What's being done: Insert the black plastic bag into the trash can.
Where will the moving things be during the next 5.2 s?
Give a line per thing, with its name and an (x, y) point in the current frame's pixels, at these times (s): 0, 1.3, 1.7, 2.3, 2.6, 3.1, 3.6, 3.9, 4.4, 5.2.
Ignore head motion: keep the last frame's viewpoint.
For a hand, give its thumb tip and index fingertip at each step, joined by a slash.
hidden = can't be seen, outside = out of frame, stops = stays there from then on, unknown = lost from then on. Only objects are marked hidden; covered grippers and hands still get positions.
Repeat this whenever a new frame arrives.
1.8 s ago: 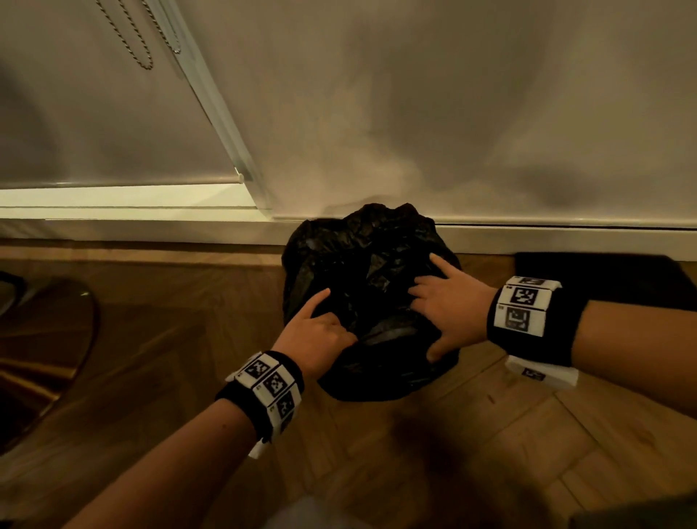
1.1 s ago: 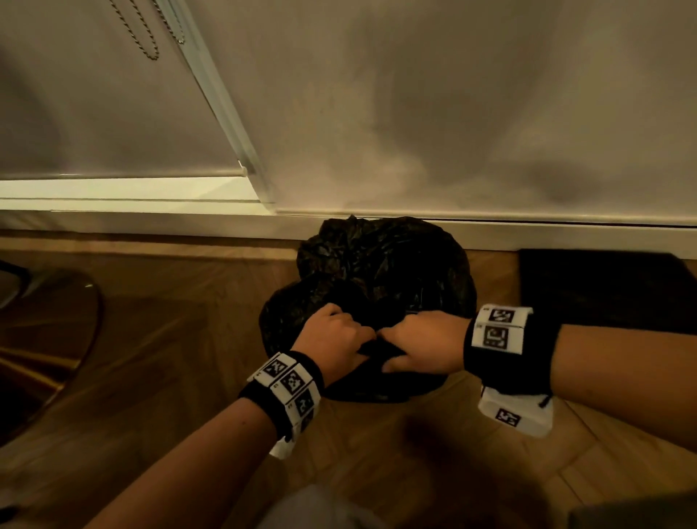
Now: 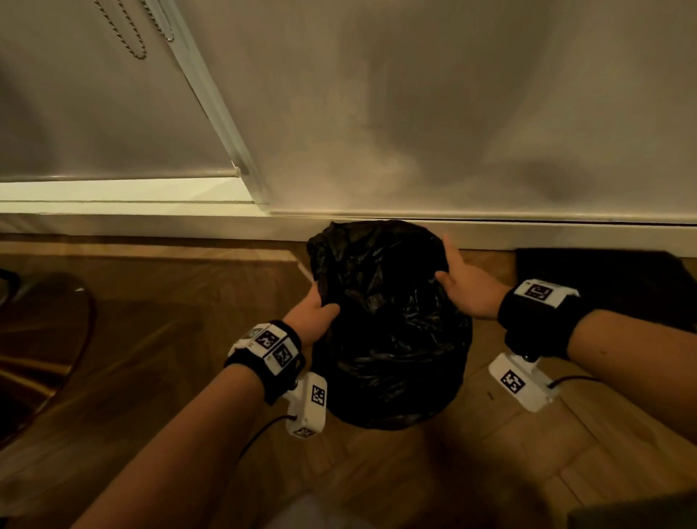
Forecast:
black plastic bag: (389, 322) (343, 282) (342, 272) (350, 276) (354, 271) (358, 273) (362, 265) (353, 265) (351, 264) (357, 260)
left hand: (341, 308)/(332, 275) (307, 267)/(276, 243) (297, 313)/(268, 266) (319, 314)/(324, 276) (316, 310)/(330, 296) (303, 315)/(297, 319) (329, 303)/(340, 309) (316, 336)/(318, 333) (342, 325)/(335, 335) (347, 328)/(351, 323)
right hand: (439, 276)/(447, 237) (374, 321)/(367, 296) (386, 303)/(368, 290) (387, 298)/(364, 288) (400, 288)/(382, 282) (427, 306)/(421, 309) (400, 289)/(391, 293) (418, 306)/(409, 303) (413, 294)/(409, 294) (430, 306)/(423, 294)

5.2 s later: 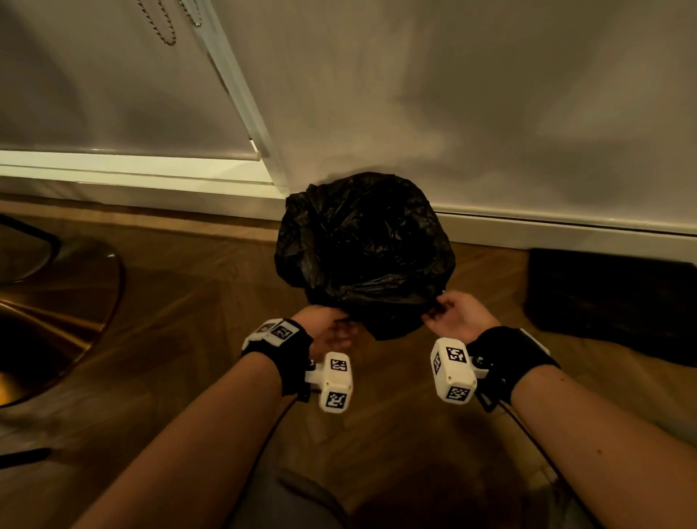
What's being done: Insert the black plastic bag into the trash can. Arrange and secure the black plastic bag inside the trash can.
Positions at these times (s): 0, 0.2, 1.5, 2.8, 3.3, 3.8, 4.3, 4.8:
black plastic bag: (366, 251) (362, 253) (372, 255) (372, 246) (371, 252) (377, 256) (383, 254) (369, 235)
left hand: (351, 315)/(356, 311) (338, 332)/(345, 313) (317, 299)/(344, 296) (331, 284)/(340, 283) (331, 277)/(328, 276) (360, 285)/(371, 303) (369, 291)/(372, 294) (321, 260)/(315, 263)
right hand: (433, 300)/(427, 288) (439, 289)/(428, 279) (451, 280)/(421, 280) (438, 264)/(429, 264) (437, 242)/(428, 247) (420, 270)/(423, 270) (450, 277)/(442, 285) (431, 272)/(416, 270)

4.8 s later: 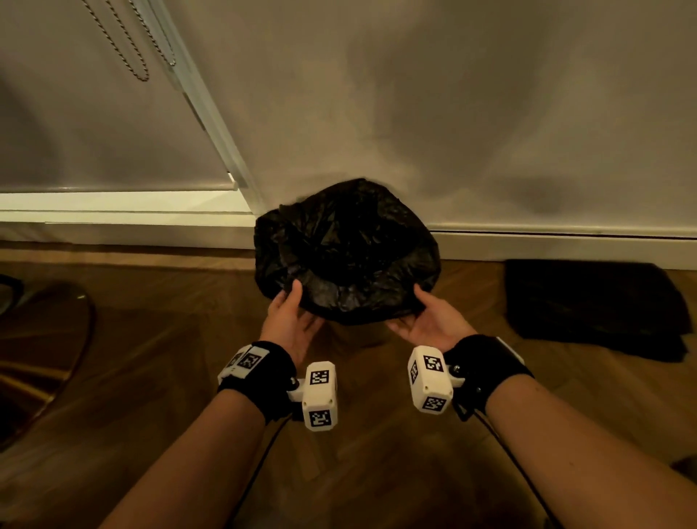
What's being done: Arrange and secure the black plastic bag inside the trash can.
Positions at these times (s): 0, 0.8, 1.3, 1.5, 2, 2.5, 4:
black plastic bag: (348, 253) (341, 260) (338, 254) (333, 255) (340, 261) stops
left hand: (302, 280)/(296, 285) (290, 308)/(305, 317) (302, 302)/(302, 297) (284, 282)/(284, 283) (327, 292)/(311, 288) (317, 298)/(310, 285) (317, 307)/(303, 306)

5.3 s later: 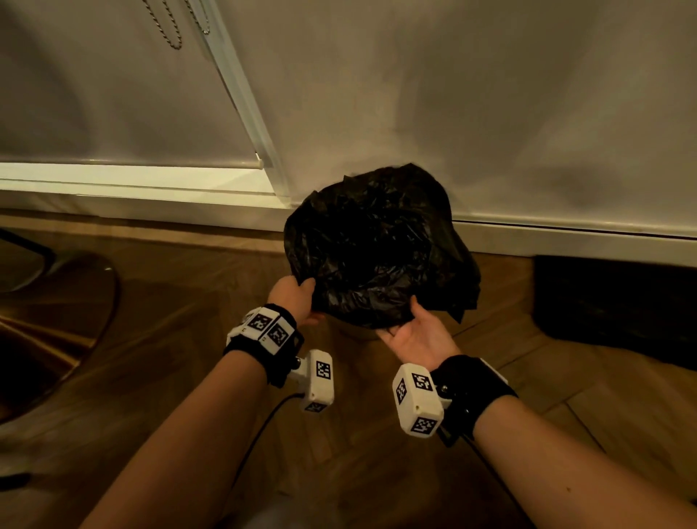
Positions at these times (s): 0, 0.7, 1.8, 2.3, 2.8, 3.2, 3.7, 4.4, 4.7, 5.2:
black plastic bag: (379, 249) (382, 247) (376, 239) (370, 237) (377, 237) (390, 258) (379, 261) (356, 258) stops
small round trash can: hidden hidden (381, 323) (371, 321) (375, 326) hidden hidden (365, 336) (366, 334) (368, 331)
left hand: (313, 279)/(312, 288) (352, 311)/(352, 301) (343, 307)/(348, 297) (327, 302)/(330, 295) (326, 287)/(319, 287) (299, 259)/(283, 256) (355, 320)/(363, 318) (337, 316)/(341, 308) (346, 308)/(362, 328) (345, 319)/(349, 312)
right hand: (410, 295)/(389, 288) (430, 280)/(398, 278) (429, 250)/(418, 262) (425, 259)/(400, 260) (419, 276)/(415, 278) (396, 317)/(391, 307) (383, 330)/(379, 325) (405, 288)/(382, 291) (403, 295)/(383, 292) (388, 272)/(389, 280)

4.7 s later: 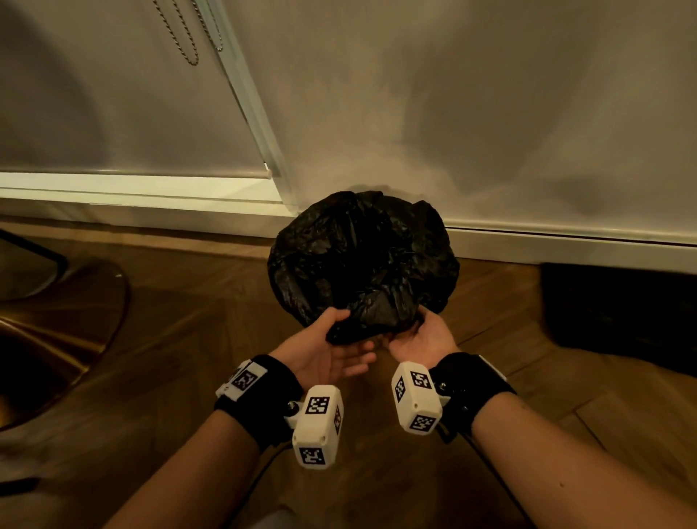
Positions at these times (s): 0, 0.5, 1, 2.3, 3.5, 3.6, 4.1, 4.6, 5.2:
black plastic bag: (364, 264) (363, 261) (354, 256) (356, 254) (367, 268) (367, 269) (367, 326) (361, 320) (377, 331)
small round trash can: (373, 340) (375, 337) (366, 333) (360, 330) hidden hidden hidden hidden hidden
left hand: (352, 314)/(369, 333) (351, 325)/(355, 318) (352, 317)/(351, 345) (343, 305)/(351, 293) (361, 327)/(380, 312) (370, 329)/(388, 312) (366, 289)/(366, 288) (297, 295)/(303, 303) (300, 285)/(326, 300)
right hand: (409, 302)/(389, 298) (394, 279)/(395, 286) (402, 292)/(387, 289) (389, 292)/(383, 295) (424, 277)/(407, 284) (432, 270)/(419, 281) (419, 280)/(406, 279) (410, 269)/(401, 278) (421, 258)/(407, 275)

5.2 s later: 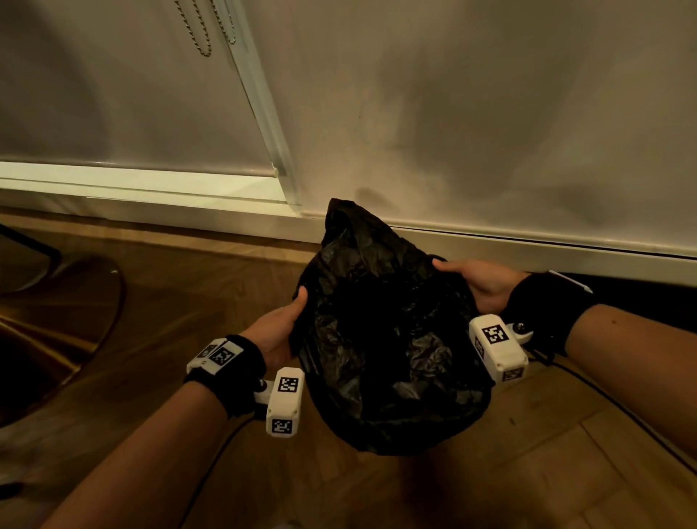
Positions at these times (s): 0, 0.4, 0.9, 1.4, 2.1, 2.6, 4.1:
black plastic bag: (387, 338) (395, 357) (402, 359) (407, 395) (408, 396) (408, 394) (407, 401)
left hand: (309, 289)/(334, 305) (320, 309)/(322, 279) (354, 275)/(357, 292) (369, 311)/(375, 298) (367, 297)/(374, 297) (367, 303)/(374, 309) (400, 299)/(407, 297)
right hand: (433, 264)/(418, 281) (424, 285)/(402, 261) (424, 265)/(417, 279) (415, 306)/(406, 316) (438, 306)/(436, 311) (428, 302)/(409, 298) (416, 298)/(398, 290)

